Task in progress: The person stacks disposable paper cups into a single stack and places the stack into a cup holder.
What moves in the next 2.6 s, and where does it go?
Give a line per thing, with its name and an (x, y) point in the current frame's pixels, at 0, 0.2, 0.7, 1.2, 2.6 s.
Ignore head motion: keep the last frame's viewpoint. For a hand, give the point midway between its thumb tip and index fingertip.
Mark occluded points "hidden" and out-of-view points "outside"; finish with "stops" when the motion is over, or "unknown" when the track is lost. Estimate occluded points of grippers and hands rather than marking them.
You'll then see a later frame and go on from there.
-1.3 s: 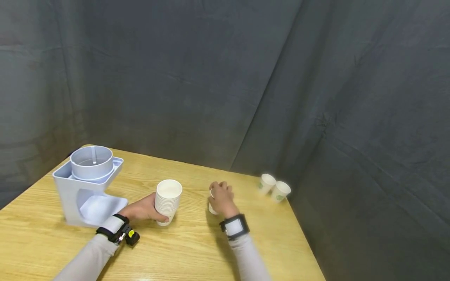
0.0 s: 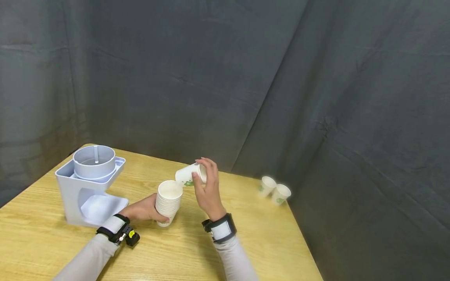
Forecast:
white paper cup with green logo: (190, 176) (184, 180) (173, 185) (171, 186) (170, 189)
right hand: (195, 168) (189, 171) (174, 179) (167, 183) (212, 174)

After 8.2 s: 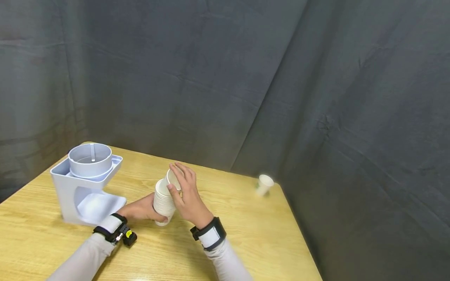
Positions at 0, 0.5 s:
right hand: (169, 175) (162, 181)

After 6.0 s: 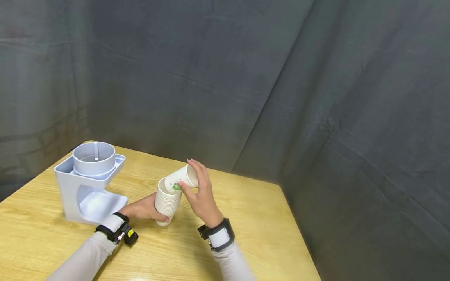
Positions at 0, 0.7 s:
white paper cup with green logo: (181, 180) (167, 189)
right hand: (183, 173) (162, 185)

